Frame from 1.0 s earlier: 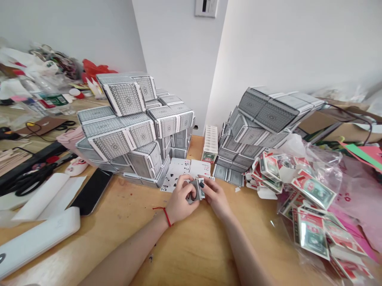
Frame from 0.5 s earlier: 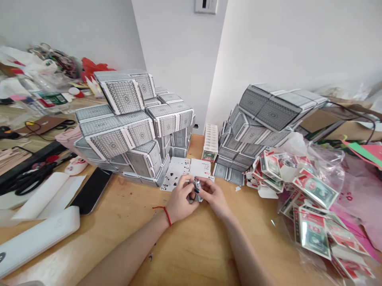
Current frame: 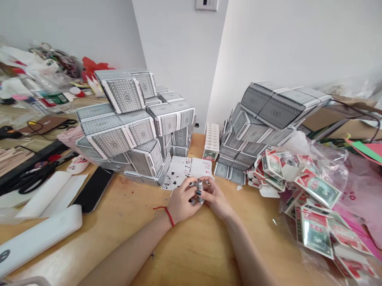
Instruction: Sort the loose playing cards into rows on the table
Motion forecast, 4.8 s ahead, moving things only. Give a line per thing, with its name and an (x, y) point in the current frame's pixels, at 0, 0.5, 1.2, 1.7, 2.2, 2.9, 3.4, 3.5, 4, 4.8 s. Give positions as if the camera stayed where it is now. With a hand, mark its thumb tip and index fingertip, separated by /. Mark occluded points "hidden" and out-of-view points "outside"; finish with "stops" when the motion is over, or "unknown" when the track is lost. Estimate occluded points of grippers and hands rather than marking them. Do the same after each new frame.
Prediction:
small bunch of folded playing cards: (199, 191) (205, 185) (204, 181) (204, 184) (199, 181) (199, 180) (198, 182) (198, 182) (196, 184) (208, 172)
left hand: (198, 198)/(198, 196) (196, 189)/(195, 196) (198, 190)/(192, 175) (200, 195)/(201, 178) (194, 190)/(196, 174) (193, 188)/(197, 174) (193, 188)/(197, 175) (194, 188)/(197, 175) (192, 182)/(192, 182) (182, 177)/(190, 186)
right hand: (200, 193)/(202, 181) (198, 195)/(205, 176) (202, 191)/(207, 172) (205, 192)/(204, 174) (206, 182)/(200, 190) (205, 183)/(199, 185) (201, 189)/(196, 180) (202, 189)/(195, 182) (199, 187)/(198, 189) (213, 179)/(212, 183)

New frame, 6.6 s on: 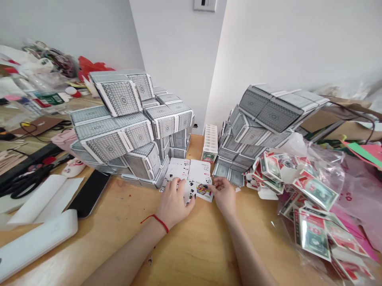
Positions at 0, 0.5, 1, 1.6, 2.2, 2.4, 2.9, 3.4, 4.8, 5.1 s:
small bunch of folded playing cards: (205, 191) (206, 184) (197, 182) hidden hidden hidden hidden hidden hidden hidden
black spades playing card: (190, 193) (190, 196) (190, 194) (194, 190) (195, 188) (195, 188) (196, 188) (194, 188) (197, 188) (197, 190)
left hand: (192, 197)/(188, 184) (190, 191)/(183, 189) (182, 185)/(183, 182) (184, 183)/(185, 173) (187, 184)/(185, 189) (186, 182)/(187, 181) (187, 183)/(189, 179) (186, 182)/(187, 187) (186, 185)/(188, 192) (190, 189)/(193, 187)
right hand: (208, 184)/(213, 182) (215, 179)/(215, 183) (202, 187)/(199, 186) (203, 184)/(200, 191) (203, 185)/(199, 189) (203, 184)/(200, 189) (203, 185)/(201, 186) (201, 187)/(200, 186) (202, 188)/(203, 189) (203, 188)/(202, 190)

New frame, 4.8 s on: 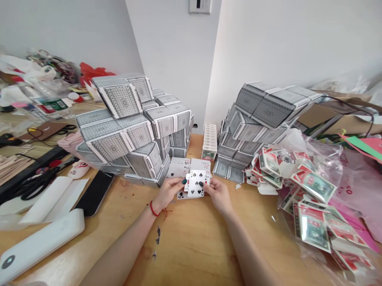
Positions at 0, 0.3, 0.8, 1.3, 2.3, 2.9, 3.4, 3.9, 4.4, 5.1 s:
left hand: (187, 183)/(189, 189) (191, 186)/(194, 185) (194, 184)/(191, 189) (189, 178)/(187, 188) (193, 189)/(196, 184) (194, 189)/(196, 191) (185, 183)/(187, 187) (195, 190)/(197, 188) (190, 183)/(188, 189) (195, 192)/(196, 184)
right hand: (202, 185)/(203, 187) (203, 185)/(203, 188) (201, 186)/(202, 189) (198, 188)/(199, 191) (200, 186)/(198, 190) (204, 185)/(201, 180) (200, 187)/(196, 185) (204, 187)/(202, 185) (208, 183)/(204, 190) (199, 188)/(203, 192)

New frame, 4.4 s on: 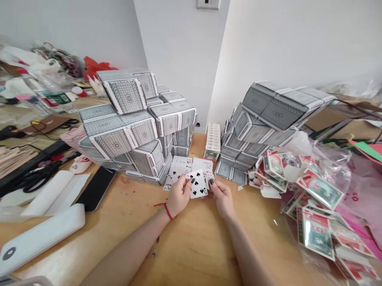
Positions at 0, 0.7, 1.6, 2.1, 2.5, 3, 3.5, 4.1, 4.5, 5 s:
black spades playing card: (198, 184) (195, 187) (193, 190) (201, 186) (198, 184) (198, 184) (198, 185) (199, 189) (197, 192) (197, 192)
left hand: (191, 183)/(190, 188) (197, 192)/(198, 183) (196, 183)/(196, 184) (192, 183)/(195, 177) (191, 181)/(191, 172) (190, 181)/(190, 172) (190, 182)/(190, 172) (193, 184)/(193, 175) (192, 183)/(192, 180) (192, 184)/(196, 184)
right hand: (210, 183)/(205, 190) (201, 188)/(204, 193) (194, 192)/(198, 198) (206, 184)/(204, 176) (206, 184)/(204, 172) (205, 185)/(204, 173) (205, 184)/(204, 173) (206, 183)/(204, 181) (204, 185)/(203, 184) (206, 188)/(207, 186)

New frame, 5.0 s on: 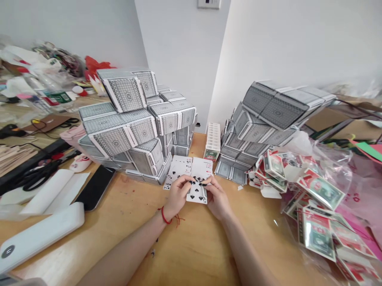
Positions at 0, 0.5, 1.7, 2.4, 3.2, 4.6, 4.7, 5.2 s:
black spades playing card: (197, 191) (197, 196) (192, 188) (190, 191) (194, 184) (193, 186) stops
left hand: (191, 184)/(195, 184) (191, 185)/(198, 185) (194, 184)/(194, 186) (187, 179)/(185, 190) (191, 182)/(190, 176) (188, 180)/(190, 180) (187, 181)/(188, 184) (186, 182)/(189, 184)
right hand: (205, 187)/(207, 186) (203, 183)/(204, 188) (196, 188)/(196, 193) (194, 191)/(193, 194) (200, 185)/(201, 185) (200, 184)/(202, 186) (198, 185)/(200, 186) (197, 187)/(193, 183)

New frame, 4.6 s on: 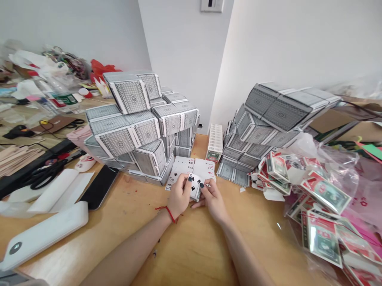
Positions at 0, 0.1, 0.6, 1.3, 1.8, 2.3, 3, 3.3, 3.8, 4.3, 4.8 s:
black spades playing card: (195, 188) (194, 189) (194, 190) (196, 190) (196, 192) (198, 195) (203, 191) (201, 190) (200, 187) (202, 185) (200, 184)
left hand: (190, 181)/(192, 181) (189, 182)/(190, 185) (188, 183)/(191, 185) (191, 182)/(194, 180) (190, 184)/(194, 184) (193, 185)/(196, 186) (201, 182)/(201, 182) (199, 180)/(200, 185) (198, 177)/(198, 184) stops
right hand: (202, 185)/(204, 187) (200, 186)/(202, 187) (199, 188)/(195, 185) (202, 187)/(200, 183) (202, 188)/(201, 187) (203, 184)/(200, 190) (206, 185)/(206, 190) (204, 184)/(204, 189) (203, 182)/(203, 188) (204, 178)/(204, 184) (206, 176)/(203, 181)

